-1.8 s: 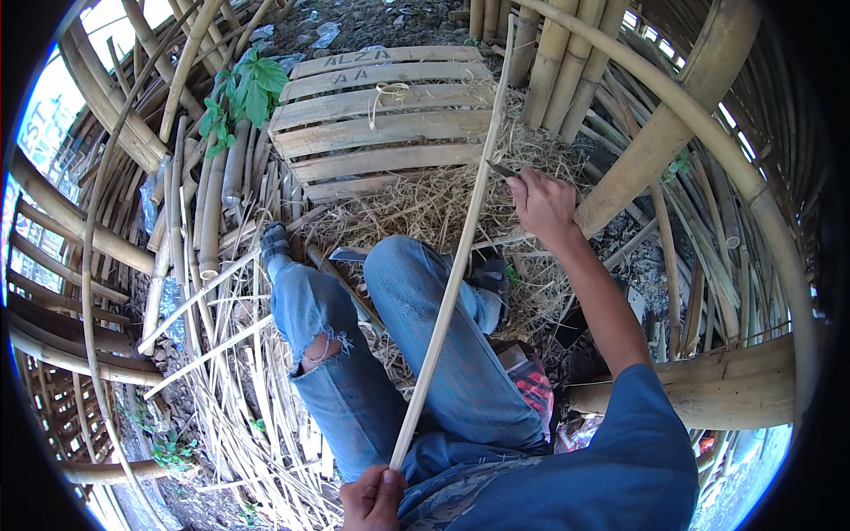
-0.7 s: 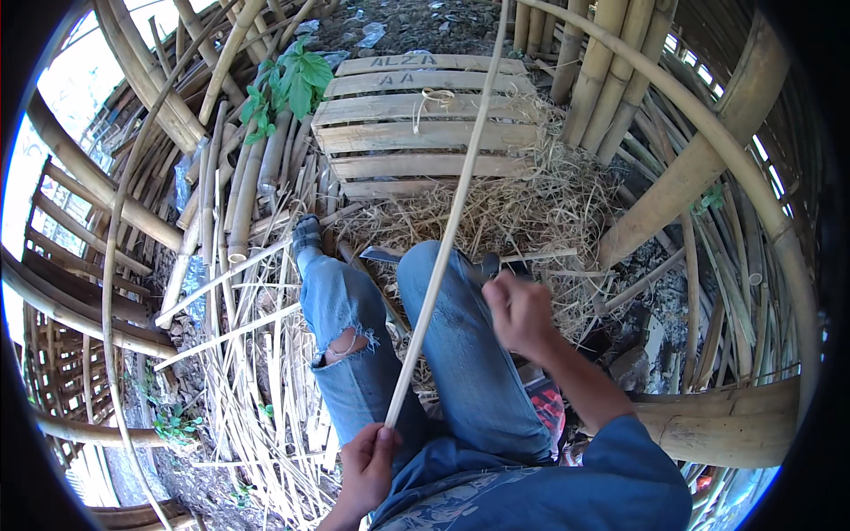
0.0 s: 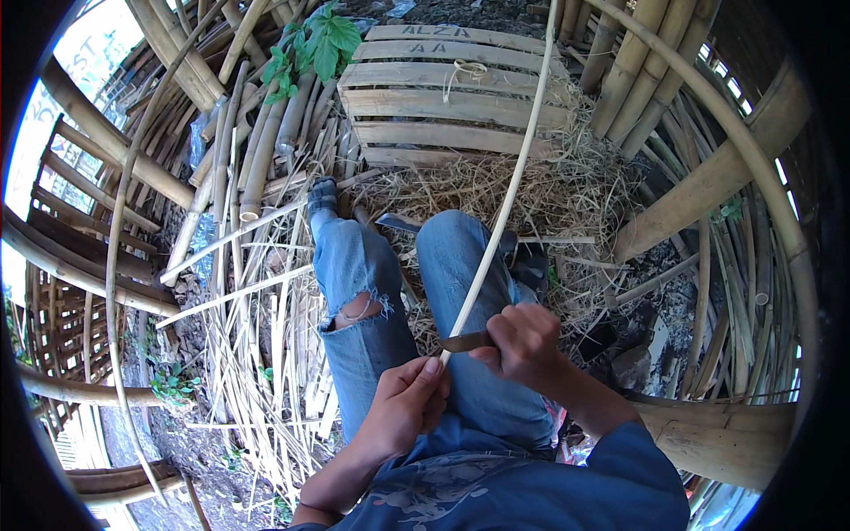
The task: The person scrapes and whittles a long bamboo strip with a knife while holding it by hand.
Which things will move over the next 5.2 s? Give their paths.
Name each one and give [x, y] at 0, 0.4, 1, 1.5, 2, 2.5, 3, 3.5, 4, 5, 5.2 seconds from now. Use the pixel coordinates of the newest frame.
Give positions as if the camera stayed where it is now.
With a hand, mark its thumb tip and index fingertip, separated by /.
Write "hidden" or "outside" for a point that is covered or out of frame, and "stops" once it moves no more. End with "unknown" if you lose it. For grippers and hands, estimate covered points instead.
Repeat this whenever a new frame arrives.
long thin bamboo strip: [513, 189] [514, 190] [541, 216] [518, 217] [517, 204] [551, 227] [559, 252] [559, 257] [560, 260] [498, 251] [500, 250]
knife with green handle: [481, 340] [515, 282] [575, 203] [552, 214] [518, 284] [569, 216] [599, 194] [603, 186] [601, 196] [533, 235] [553, 218]
left hand: [433, 357]/[444, 390] [442, 362]/[452, 396] [439, 411]/[443, 439] [424, 411]/[429, 438] [418, 402]/[424, 432] [424, 418]/[426, 442] [416, 440]/[416, 459] [422, 446]/[420, 461] [417, 458]/[417, 473] [389, 447]/[391, 446] [391, 446]/[393, 446]
right hand: [466, 354]/[508, 341] [504, 294]/[538, 295] [574, 202]/[586, 215] [551, 219]/[562, 233] [516, 289]/[533, 291] [566, 216]/[578, 231] [597, 194]/[609, 205] [604, 188]/[609, 202] [597, 196]/[616, 201] [536, 240]/[535, 251] [551, 211]/[543, 225]

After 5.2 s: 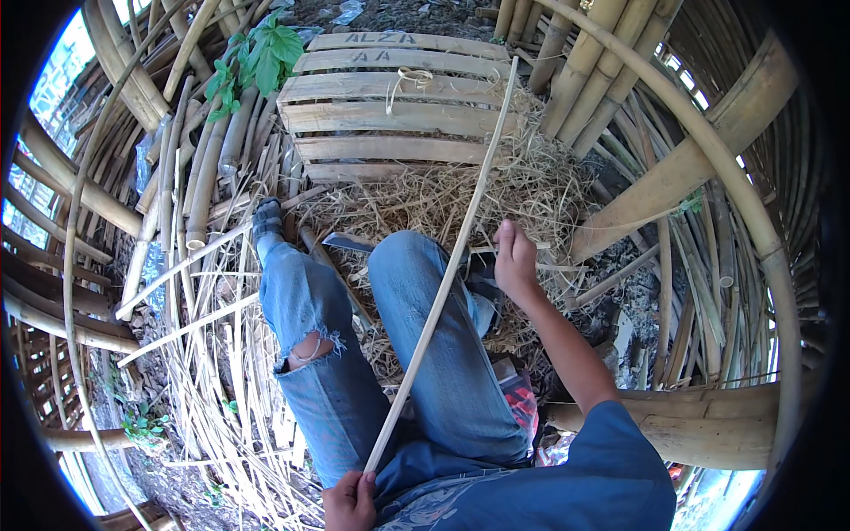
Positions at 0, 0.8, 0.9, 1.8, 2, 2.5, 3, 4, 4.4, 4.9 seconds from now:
long thin bamboo strip: [453, 265] [462, 268] [465, 268] [453, 247] [468, 224] [496, 177] [471, 182] [465, 217] [485, 241] [455, 226]
knife with green handle: [506, 228] [528, 264] [547, 244] [478, 226] [510, 211] [530, 191] [471, 254] [456, 296] [483, 296] [449, 314]
left hand: [366, 476]/[368, 474] [379, 481]/[383, 489] [380, 479]/[384, 490] [370, 465]/[372, 473] [347, 450]/[341, 451] [448, 285]/[467, 303] [401, 315]/[405, 327] [394, 353]/[403, 366] [399, 366]/[405, 374] [396, 363]/[403, 372]
right hand: [503, 223]/[496, 235] [516, 252]/[501, 255] [536, 234]/[530, 229] [485, 233]/[486, 234] [510, 214]/[509, 216] [520, 198]/[520, 200] [510, 238]/[494, 234] [480, 286]/[464, 285] [501, 288]/[487, 281] [469, 305]/[455, 303]

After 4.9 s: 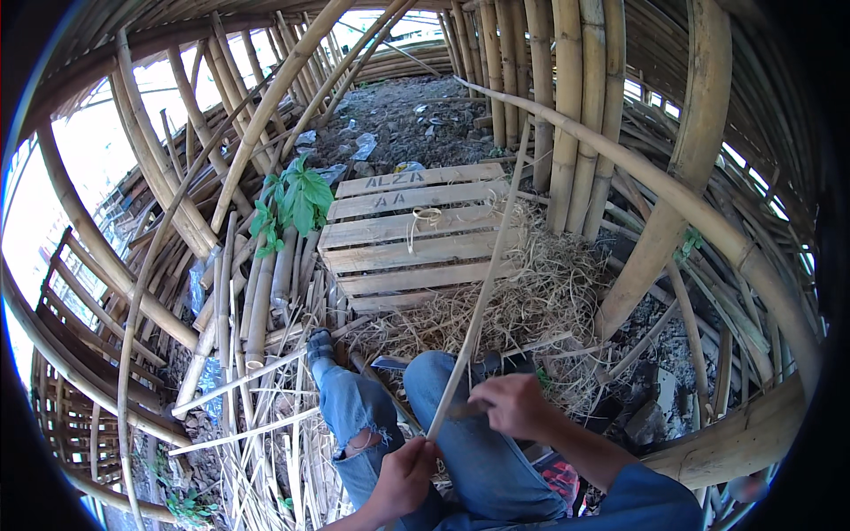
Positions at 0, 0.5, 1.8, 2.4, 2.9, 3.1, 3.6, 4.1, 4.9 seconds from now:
long thin bamboo strip: [471, 339] [493, 354] [468, 331] [449, 316] [449, 312] [432, 316] [474, 361] [465, 366] [418, 371]
knife with green handle: [475, 408] [554, 359] [470, 394] [534, 347] [558, 407] [531, 391] [469, 412] [477, 404] [496, 381]
left hand: [435, 450]/[442, 457] [440, 456]/[445, 466] [433, 450]/[438, 465] [410, 452]/[413, 463] [423, 439]/[429, 456] [420, 435]/[426, 450] [440, 467]/[450, 486] [440, 466]/[448, 490] [407, 464]/[417, 484]
right hand: [492, 398]/[478, 398] [530, 358]/[526, 372] [480, 389]/[478, 381] [533, 347]/[533, 342] [555, 391]/[544, 402] [531, 399]/[511, 414] [471, 410]/[488, 411] [470, 410]/[498, 415] [494, 393]/[515, 391]

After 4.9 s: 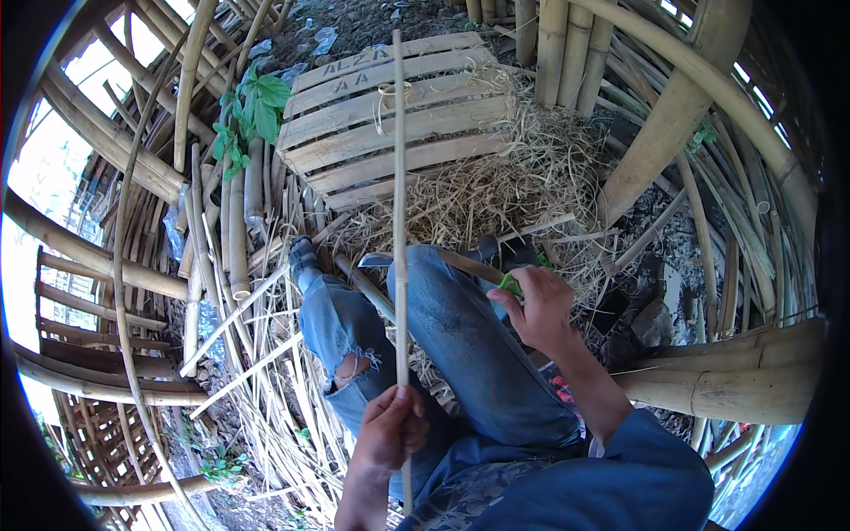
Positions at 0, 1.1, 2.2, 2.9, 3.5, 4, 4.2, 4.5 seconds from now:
long thin bamboo strip: [401, 272] [380, 281] [367, 281] [443, 284] [478, 299] [465, 292] [471, 292] [475, 301]
knife with green handle: [494, 276] [574, 325] [589, 303] [502, 283] [502, 245] [459, 394] [456, 397] [470, 379]
left hand: [402, 386]/[416, 409] [381, 383]/[398, 405] [373, 383]/[390, 402] [434, 367]/[461, 381] [446, 413]/[465, 417] [435, 401]/[456, 412] [435, 405]/[455, 420] [438, 415]/[453, 437]
right hand: [493, 290]/[517, 287] [585, 319]/[583, 313] [596, 302]/[596, 296] [503, 300]/[494, 296] [505, 258]/[494, 277] [465, 400]/[470, 419] [462, 403]/[475, 423] [475, 381]/[489, 401]

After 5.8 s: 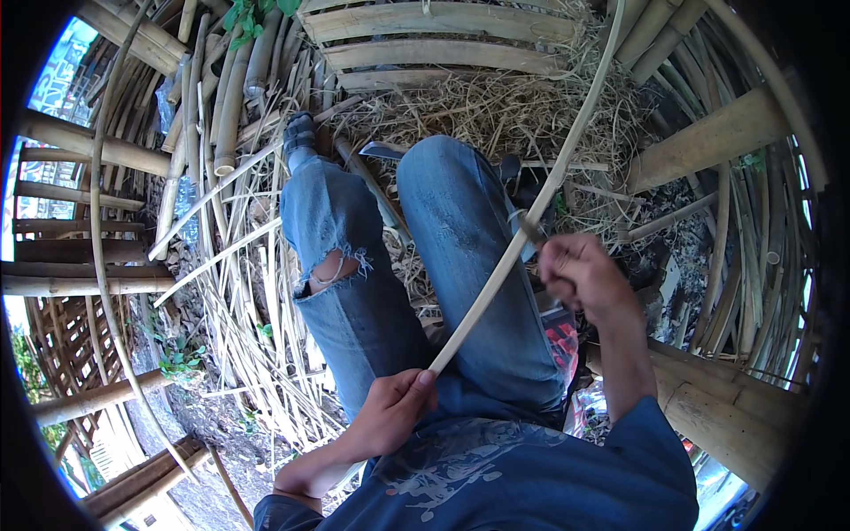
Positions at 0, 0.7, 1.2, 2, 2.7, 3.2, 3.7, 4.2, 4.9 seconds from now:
long thin bamboo strip: [521, 239] [528, 233] [521, 236] [499, 274] [487, 292] [514, 285] [523, 257] [511, 281] [499, 290]
knife with green handle: [538, 239] [482, 322] [496, 315] [497, 308] [505, 310] [514, 318] [494, 316] [510, 306] [531, 290]
left hand: [429, 369]/[430, 405] [442, 353]/[440, 383] [456, 331]/[454, 364] [410, 386]/[411, 413] [372, 440]/[376, 461] [412, 403]/[408, 430] [457, 333]/[453, 371] [418, 384]/[412, 421] [385, 419]/[388, 447]
right hand: [534, 255]/[540, 282] [484, 329]/[502, 352] [493, 324]/[515, 328] [495, 316]/[514, 321] [506, 315]/[520, 325] [523, 318]/[524, 331] [495, 323]/[512, 329] unknown

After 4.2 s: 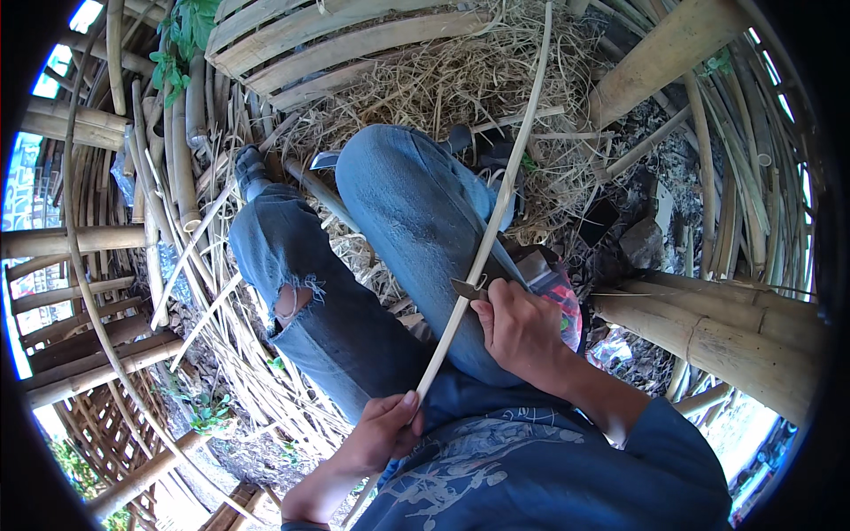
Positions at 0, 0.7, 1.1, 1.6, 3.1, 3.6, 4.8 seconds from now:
long thin bamboo strip: [481, 260] [475, 270] [498, 239] [495, 236] [500, 265] [509, 218] [472, 289]
knife with green handle: [484, 288] [503, 266] [478, 297] [472, 307] [499, 275] [491, 291] [483, 286]
left hand: [412, 389]/[416, 427] [393, 429]/[404, 454] [431, 350]/[451, 358] [449, 318]/[473, 334] [411, 407]/[419, 430] [450, 325]/[452, 366] [401, 451]/[400, 468]

